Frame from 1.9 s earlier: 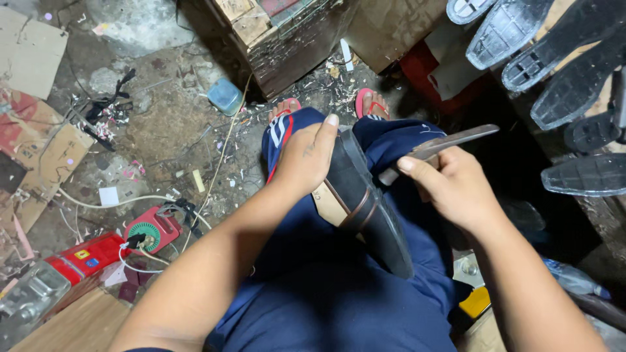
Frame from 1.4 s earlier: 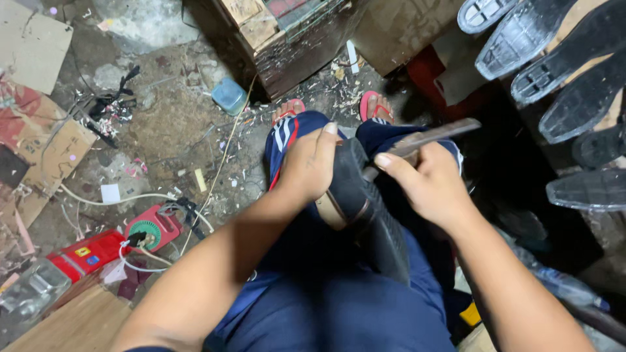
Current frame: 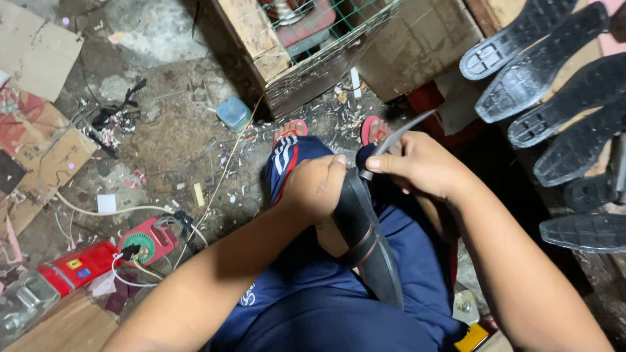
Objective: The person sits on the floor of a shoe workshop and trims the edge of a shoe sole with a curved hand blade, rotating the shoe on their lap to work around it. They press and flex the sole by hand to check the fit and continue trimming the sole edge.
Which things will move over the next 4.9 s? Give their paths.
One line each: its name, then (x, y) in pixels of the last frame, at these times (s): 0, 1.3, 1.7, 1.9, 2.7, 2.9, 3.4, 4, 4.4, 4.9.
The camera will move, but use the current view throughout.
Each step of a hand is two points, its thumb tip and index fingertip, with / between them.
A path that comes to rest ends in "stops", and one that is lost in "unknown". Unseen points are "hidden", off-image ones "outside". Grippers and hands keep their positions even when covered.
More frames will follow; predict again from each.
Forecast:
black sandal with brown strap: (360, 231) (362, 268) (338, 284) (315, 257) (319, 163) (322, 159) (329, 162) (333, 159) (320, 158) (312, 231)
metal cobbler's hammer with curved head: (396, 140) (454, 248) (445, 254) (401, 290) (385, 254) (388, 243) (402, 217) (401, 192) (394, 243) (385, 301)
left hand: (340, 158)/(341, 174) (377, 319)/(361, 273) (342, 327)/(322, 263) (279, 241)/(315, 239) (292, 148)/(288, 139) (301, 148)/(293, 141) (312, 150)/(301, 142) (319, 143)/(306, 136) (295, 137)/(303, 141) (281, 145)/(309, 148)
right hand: (371, 165)/(378, 171) (441, 270)/(429, 254) (400, 294)/(411, 270) (359, 319)/(375, 293) (337, 244)/(361, 253) (339, 240)/(368, 247) (354, 222)/(372, 231) (350, 206)/(370, 216) (345, 237)/(365, 239) (360, 303)/(373, 283)

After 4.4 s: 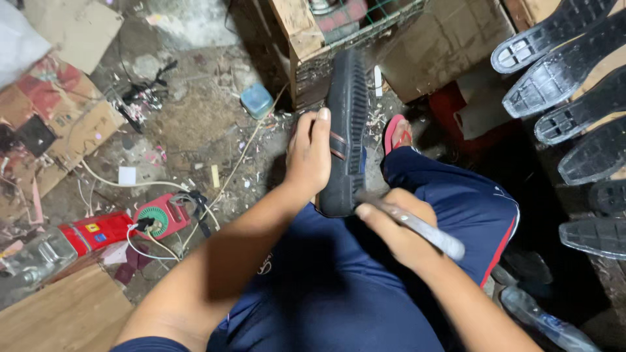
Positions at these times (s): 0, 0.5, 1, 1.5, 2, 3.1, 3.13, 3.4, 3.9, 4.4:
black sandal with brown strap: (344, 135) (330, 205) (335, 211) (333, 205) (338, 205) (345, 208) (344, 207) (347, 202) (348, 200) (346, 208)
metal cobbler's hammer with curved head: (411, 223) (399, 274) (414, 237) (397, 197) (410, 220) (430, 212) (429, 210) (431, 176) (422, 129) (425, 152)
left hand: (323, 110)/(329, 119) (310, 113)/(335, 124) (326, 115)/(346, 126) (325, 112)/(344, 134) (334, 110)/(349, 131) (344, 117)/(358, 137) (343, 116)/(358, 137) (346, 116)/(358, 133) (346, 115)/(358, 133) (343, 123)/(356, 141)
right hand: (362, 213)/(381, 218) (374, 274)/(388, 255) (369, 248)/(385, 248) (358, 215)/(368, 215) (363, 215)/(383, 214) (385, 208)/(398, 214) (385, 208)/(399, 214) (386, 178)/(400, 185) (376, 139)/(389, 145) (379, 169)/(390, 180)

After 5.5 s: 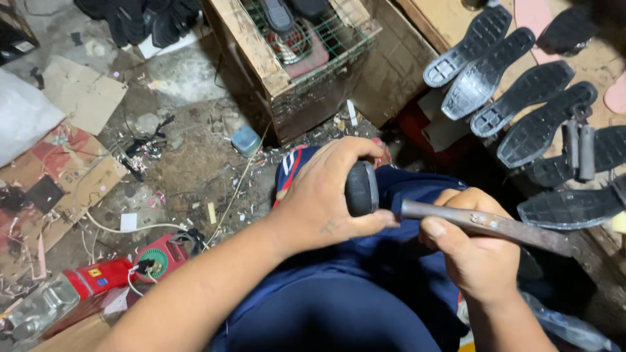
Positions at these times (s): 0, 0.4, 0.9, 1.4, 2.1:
black sandal with brown strap: (356, 188) (344, 193) (341, 199) (349, 174) (379, 218)
metal cobbler's hammer with curved head: (484, 224) (444, 254) (462, 226) (445, 204) (521, 243)
left hand: (392, 222)/(375, 156) (382, 217)/(378, 165) (379, 230)/(379, 183) (366, 205)/(362, 146) (382, 254)/(387, 202)
right hand: (430, 229)/(441, 232) (385, 227)/(406, 233) (397, 221)/(420, 224) (378, 203)/(400, 207) (475, 249)/(478, 247)

